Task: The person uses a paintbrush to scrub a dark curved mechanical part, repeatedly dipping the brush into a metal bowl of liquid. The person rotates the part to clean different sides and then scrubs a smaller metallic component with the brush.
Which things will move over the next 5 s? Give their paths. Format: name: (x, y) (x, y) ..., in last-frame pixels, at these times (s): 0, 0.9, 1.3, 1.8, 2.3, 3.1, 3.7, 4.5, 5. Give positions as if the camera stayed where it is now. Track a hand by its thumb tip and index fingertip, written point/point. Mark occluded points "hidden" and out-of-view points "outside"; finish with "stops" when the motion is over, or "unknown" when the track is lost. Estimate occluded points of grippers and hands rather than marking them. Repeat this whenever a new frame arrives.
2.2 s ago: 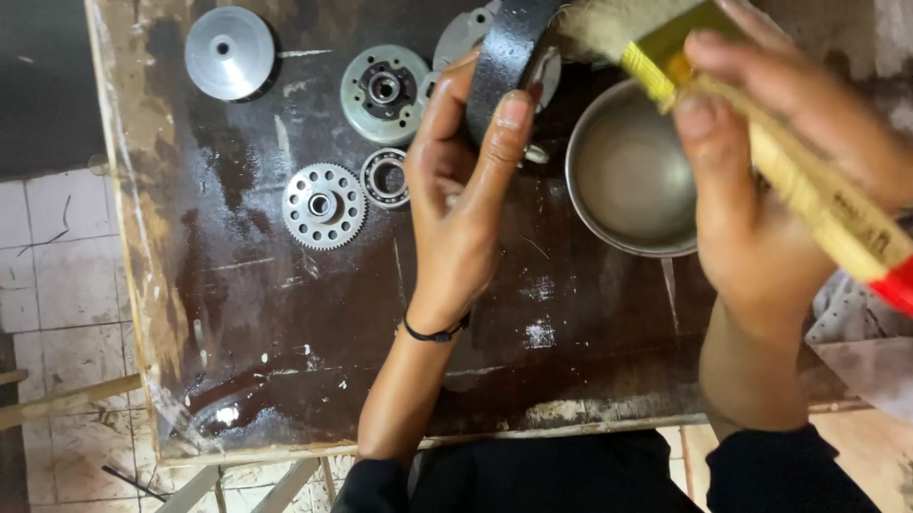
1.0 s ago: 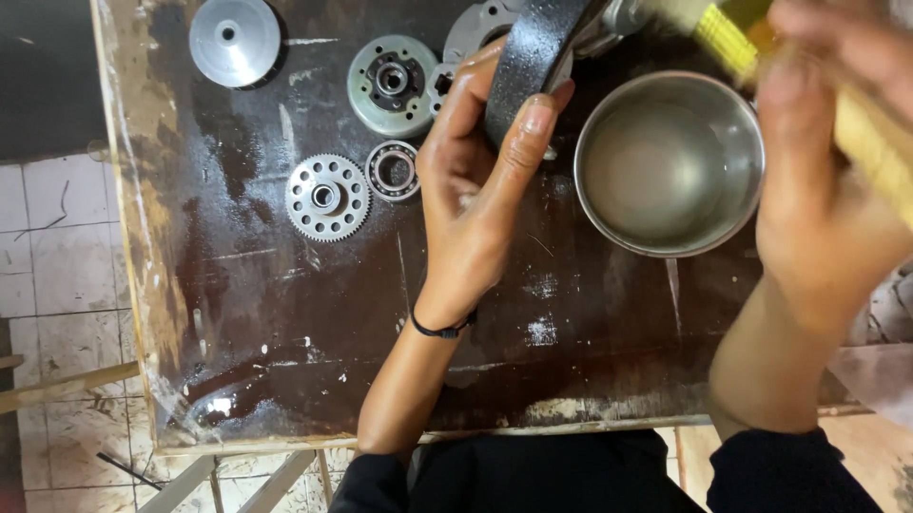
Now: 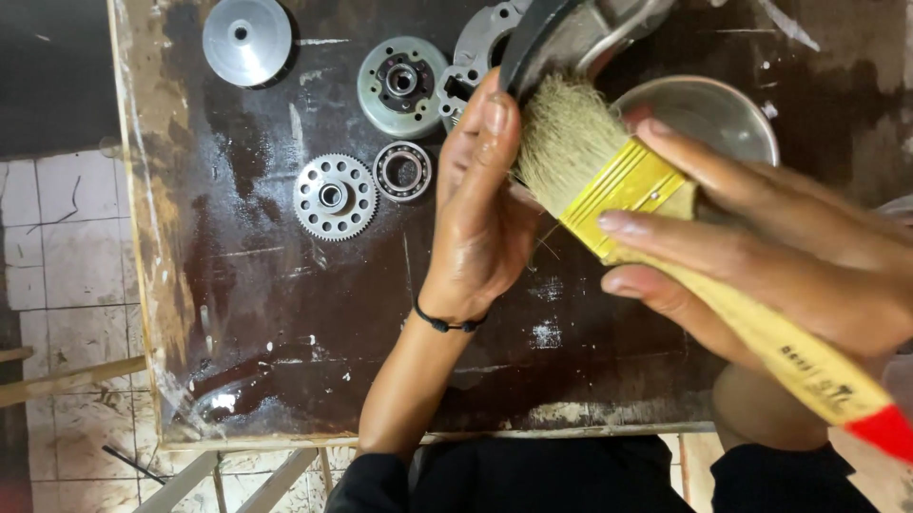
dark curved brake shoe: (556, 31) (578, 15) (548, 0) (553, 2) (534, 13) (543, 8) outside (543, 12) (559, 3)
yellow paintbrush with red tip: (699, 271) (745, 228) (779, 137) (716, 217) (743, 146) (809, 129) (696, 180) (684, 283) (701, 242)
left hand: (500, 125)/(538, 101) (506, 101)/(536, 73) (503, 85)/(538, 44) (503, 87)/(542, 45) (507, 90)/(530, 58) (509, 98)/(541, 49) (484, 86)/(520, 52) (473, 79)/(523, 56) (498, 86)/(532, 63)
right hand: (619, 274)/(629, 219) (663, 231)/(667, 183) (711, 139)/(733, 95) (626, 238)/(626, 191) (670, 125)/(696, 76) (747, 107)/(770, 70) (618, 192)/(640, 132) (619, 283)/(605, 266) (641, 244)/(648, 219)

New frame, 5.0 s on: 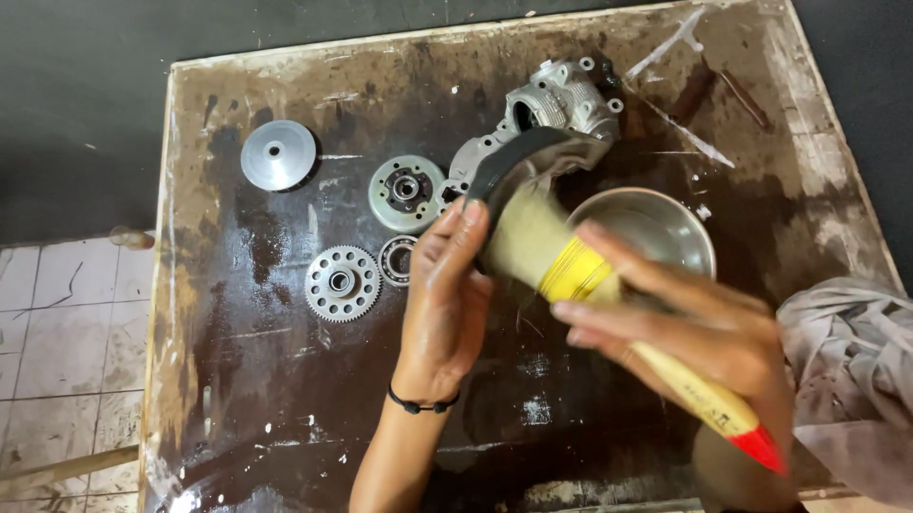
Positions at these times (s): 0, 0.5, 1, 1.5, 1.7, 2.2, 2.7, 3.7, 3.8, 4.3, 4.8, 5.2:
dark curved brake shoe: (516, 161) (526, 178) (527, 172) (493, 167) (517, 168) (501, 166) (514, 165) (506, 166) (511, 162) (510, 170) (528, 175) (521, 165)
yellow paintbrush with red tip: (628, 325) (626, 348) (629, 339) (625, 328) (606, 323) (660, 266) (622, 304) (665, 265) (648, 280) (652, 283) (632, 320) (661, 288)
left hand: (476, 211)/(500, 195) (485, 215)/(513, 201) (484, 210)/(517, 194) (455, 201)/(484, 183) (474, 210)/(492, 212) (470, 204)/(501, 176) (469, 212)/(497, 190) (481, 220)/(509, 194) (484, 218)/(502, 195) (474, 230)/(498, 204) (480, 220)/(516, 199) (484, 222)/(511, 197)
right hand: (587, 327)/(587, 308) (576, 355)/(569, 334) (577, 346)/(572, 324) (584, 340)/(587, 314) (559, 340)/(556, 310) (623, 266)/(631, 237) (568, 311)/(571, 290) (622, 258)/(629, 230) (600, 270)/(613, 250) (606, 287)/(608, 264) (585, 343)/(578, 318) (616, 290)/(616, 261)

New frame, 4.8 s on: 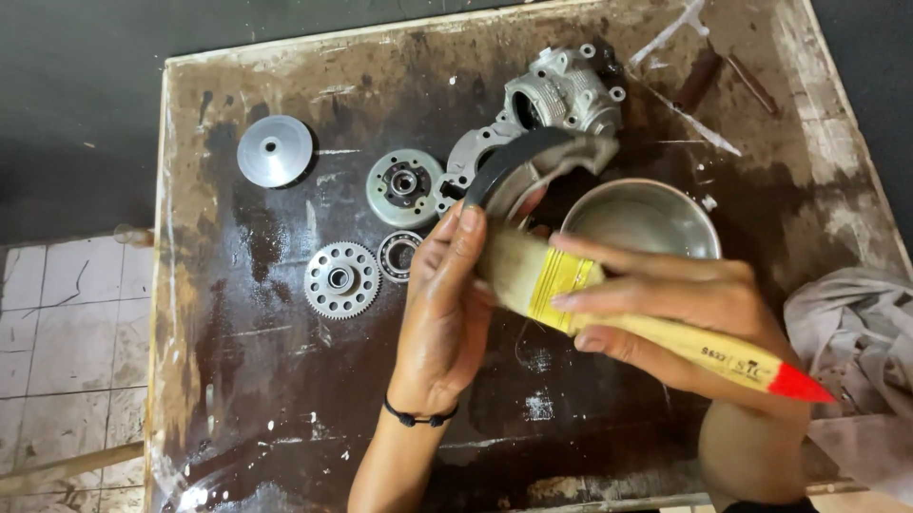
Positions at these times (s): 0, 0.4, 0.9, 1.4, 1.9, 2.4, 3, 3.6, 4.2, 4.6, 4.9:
dark curved brake shoe: (525, 164) (517, 154) (530, 166) (511, 154) (518, 155) (522, 158) (524, 169) (519, 164) (526, 147) (484, 143) (480, 137)
yellow paintbrush with red tip: (635, 313) (665, 281) (648, 332) (687, 257) (656, 307) (650, 318) (639, 328) (632, 324) (638, 318) (594, 313) (611, 283)
left hand: (475, 212)/(513, 189) (480, 214)/(508, 187) (487, 218)/(521, 193) (485, 214)/(513, 184) (470, 210)/(506, 180) (475, 212)/(512, 181) (474, 221)/(502, 194) (466, 215)/(504, 193) (473, 203)/(501, 184) (433, 191)/(474, 174) (445, 194)/(465, 181)
right hand: (587, 338)/(579, 311) (618, 283)/(618, 252) (596, 348)/(592, 320) (652, 255)/(653, 222) (609, 311)/(608, 288) (588, 332)/(585, 304) (595, 334)/(589, 307) (580, 343)/(582, 321) (590, 332)/(591, 312) (543, 324)/(545, 302) (560, 286)/(565, 254)

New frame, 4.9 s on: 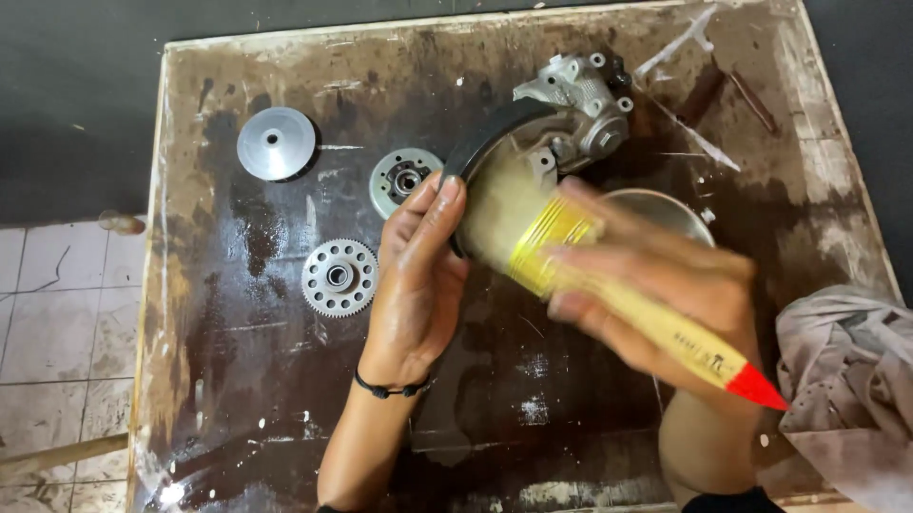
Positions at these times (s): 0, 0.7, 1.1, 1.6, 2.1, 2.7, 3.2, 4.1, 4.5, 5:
dark curved brake shoe: (489, 135) (509, 150) (510, 151) (510, 151) (510, 144) (483, 144) (483, 146) (491, 139) (493, 134) (493, 147)
yellow paintbrush with red tip: (611, 285) (610, 310) (631, 286) (612, 303) (628, 276) (637, 250) (633, 249) (620, 266) (612, 263) (599, 313)
right hand: (560, 285)/(567, 255) (560, 340)/(548, 302) (582, 299)/(582, 280) (555, 325)/(554, 299) (576, 302)/(576, 258) (593, 241)/(599, 217) (579, 263)/(586, 217) (570, 270)/(571, 240) (562, 264)/(569, 230) (546, 333)/(543, 291)

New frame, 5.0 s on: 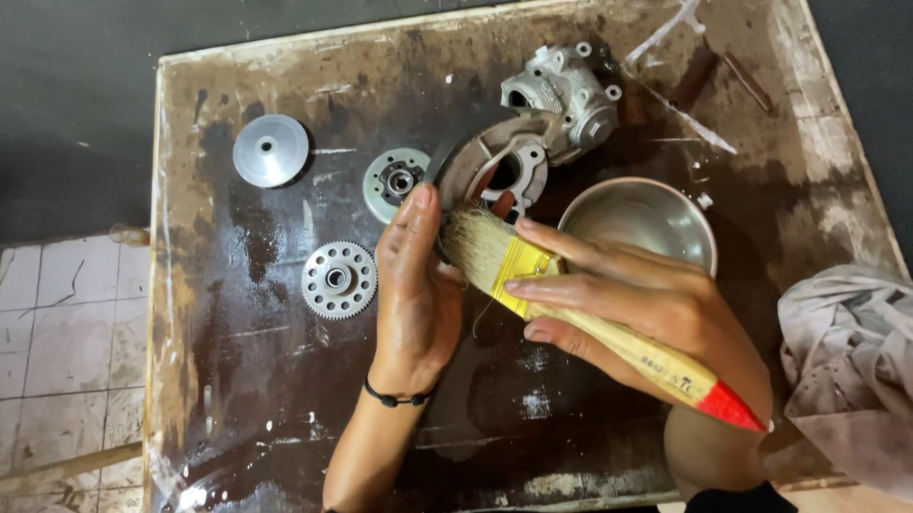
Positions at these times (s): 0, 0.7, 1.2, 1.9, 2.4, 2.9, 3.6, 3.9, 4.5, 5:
yellow paintbrush with red tip: (588, 313) (592, 276) (587, 286) (580, 287) (581, 285) (580, 285) (581, 290) (582, 289) (609, 255) (595, 299)
left hand: (426, 194)/(470, 173) (434, 197)/(455, 192) (435, 196)/(458, 183) (433, 196)/(461, 186) (436, 192)/(465, 183) (437, 194)/(463, 186) (436, 197)/(456, 190) (436, 195)/(459, 186) (434, 198)/(454, 188) (441, 201)/(463, 190)
right hand: (536, 335)/(530, 293) (545, 285)/(550, 254) (539, 313)/(530, 263) (533, 312)/(524, 264) (536, 304)/(528, 263) (536, 307)/(524, 261) (530, 312)/(522, 266) (537, 310)/(524, 264) (556, 251)/(568, 203) (545, 321)/(533, 278)

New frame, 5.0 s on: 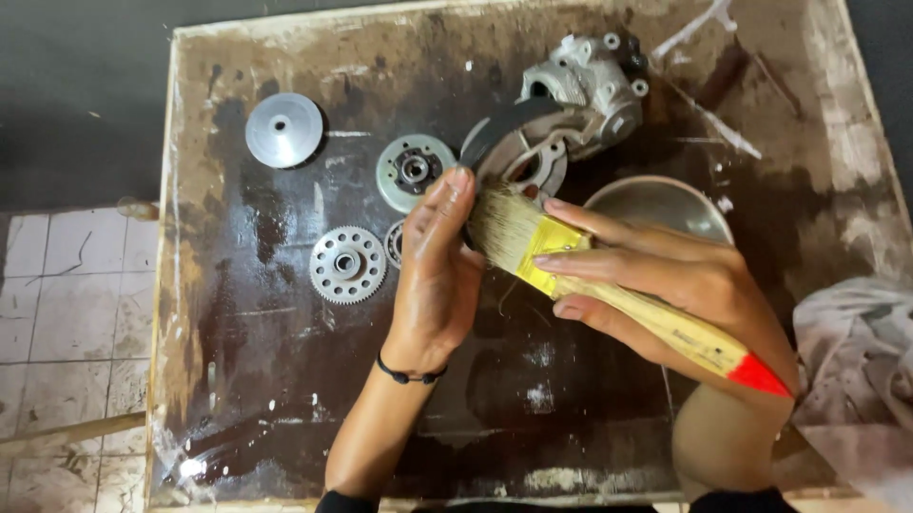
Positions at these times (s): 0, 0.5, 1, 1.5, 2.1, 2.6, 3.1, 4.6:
dark curved brake shoe: (506, 134) (502, 133) (503, 135) (504, 127) (507, 131) (502, 124) (489, 127) (505, 130)
yellow paintbrush with red tip: (616, 288) (608, 282) (608, 285) (614, 269) (627, 269) (627, 283) (646, 245) (699, 251)
right hand: (563, 309)/(554, 264) (560, 312)/(553, 263) (558, 315)/(555, 274) (563, 290)/(559, 235) (576, 272)/(578, 237) (574, 296)/(571, 258) (604, 247)/(607, 215) (656, 249)/(652, 210)

